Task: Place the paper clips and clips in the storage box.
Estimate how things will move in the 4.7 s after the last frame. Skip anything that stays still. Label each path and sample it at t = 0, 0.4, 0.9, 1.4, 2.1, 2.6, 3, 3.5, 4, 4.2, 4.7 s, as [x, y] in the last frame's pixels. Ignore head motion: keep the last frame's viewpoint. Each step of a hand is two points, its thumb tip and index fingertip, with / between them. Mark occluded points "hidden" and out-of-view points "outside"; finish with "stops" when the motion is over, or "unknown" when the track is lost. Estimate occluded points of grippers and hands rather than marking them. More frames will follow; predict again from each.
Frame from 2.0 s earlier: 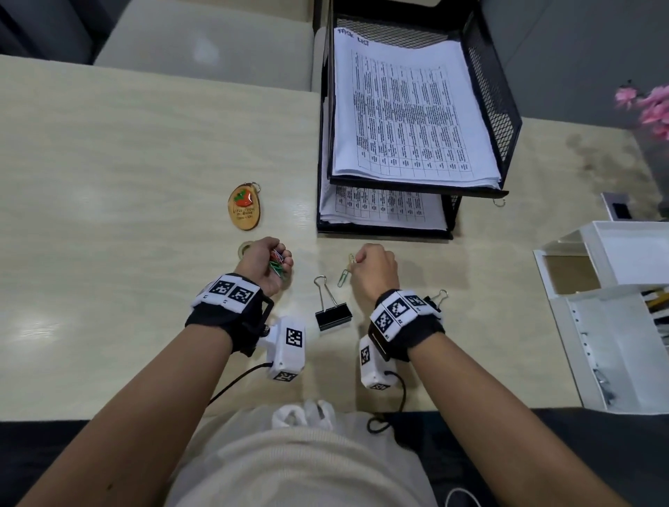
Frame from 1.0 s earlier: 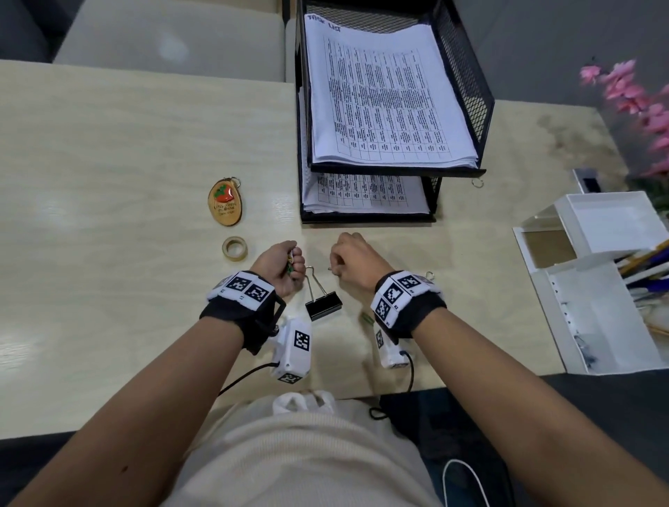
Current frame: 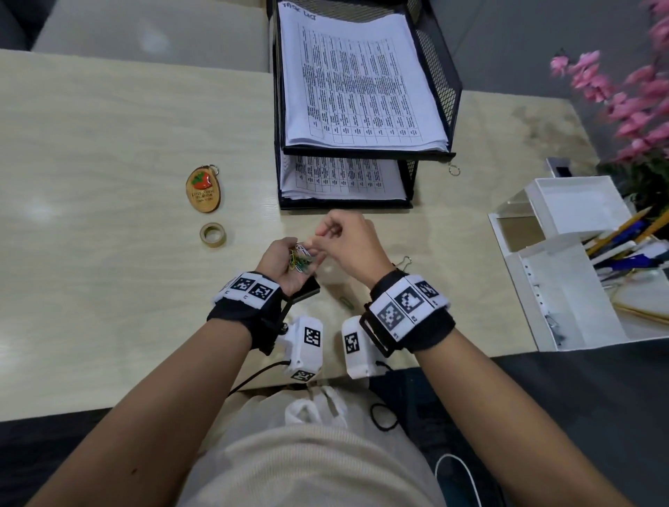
bunch of colored paper clips: [301, 258] [284, 266] [291, 268] [306, 248] [293, 255] [297, 253] [301, 250] [278, 264] hidden hidden hidden
green paper clip: [346, 303] [346, 303] [346, 299] [351, 284] [343, 287] hidden hidden hidden hidden hidden hidden
left hand: [298, 240]/[315, 243] [292, 250]/[290, 257] [299, 253]/[296, 261] [314, 233]/[313, 241] [301, 238]/[301, 246] [352, 216]/[349, 225] [307, 227]/[308, 237] [278, 243]/[285, 251] [498, 234]/[508, 250] [543, 247]/[554, 260] [561, 260]/[581, 283]
right hand: [309, 239]/[317, 239] [352, 263]/[358, 265] [353, 300]/[350, 301] [357, 297]/[359, 287] [357, 287]/[356, 284] [410, 282]/[399, 281] [348, 267]/[339, 261] [349, 272]/[341, 272] [563, 280]/[550, 276] [579, 293]/[563, 289] [578, 302]/[558, 296]

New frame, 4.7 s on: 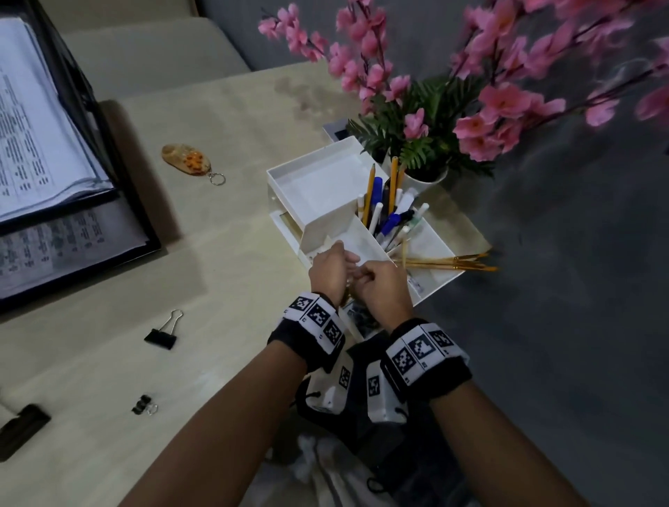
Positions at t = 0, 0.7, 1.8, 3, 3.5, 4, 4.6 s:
large black binder clip: [21, 430] [21, 430] hidden [178, 350] [346, 242] [342, 246] [342, 246]
medium black binder clip: [160, 338] [160, 338] [142, 347] [74, 362] [284, 277] [350, 266] hidden
small black binder clip: [142, 404] [142, 404] [26, 402] hidden hidden hidden hidden
left hand: [339, 242]/[359, 261] [87, 332]/[104, 334] [19, 378]/[22, 381] [75, 343]/[68, 366] [280, 266]/[284, 278] [344, 264]/[353, 265] [375, 260]/[377, 263]
right hand: [369, 278]/[353, 278] [166, 394]/[154, 383] [148, 350]/[144, 337] [179, 327]/[179, 343] [350, 231]/[352, 232] [345, 245]/[344, 232] [406, 276]/[399, 278]

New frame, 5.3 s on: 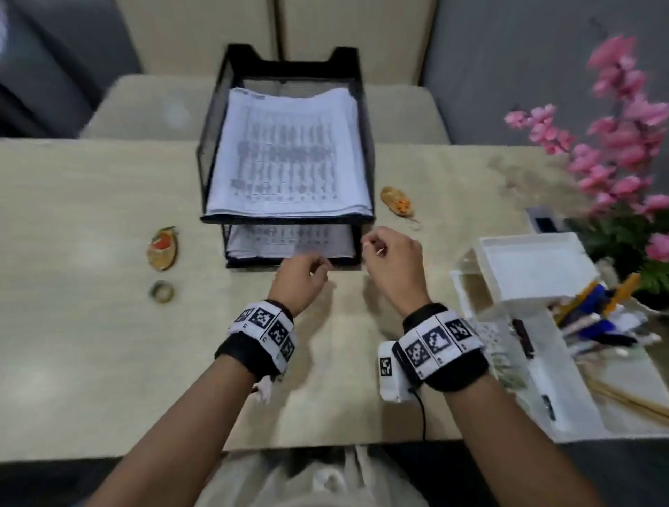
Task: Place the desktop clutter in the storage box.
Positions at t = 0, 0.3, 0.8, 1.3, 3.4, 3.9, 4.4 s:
small tape roll: [161, 292] [164, 294] [169, 297] [269, 309] [500, 324] stops
oval wooden strawberry keychain: [161, 249] [161, 249] [159, 250] [214, 332] [508, 269] [498, 271] [499, 270]
wooden keychain with orange decoration: [397, 202] [397, 202] [397, 202] [397, 202] [395, 188] [408, 189] [421, 191]
left hand: [319, 267]/[327, 270] [142, 289]/[155, 287] [149, 250]/[138, 241] [222, 311]/[213, 295] [419, 211]/[398, 197] unknown
right hand: [365, 245]/[358, 248] [202, 281]/[198, 281] [172, 298]/[168, 293] [262, 310]/[265, 313] [526, 249]/[511, 243] [514, 261]/[513, 253] [519, 248]/[515, 241]

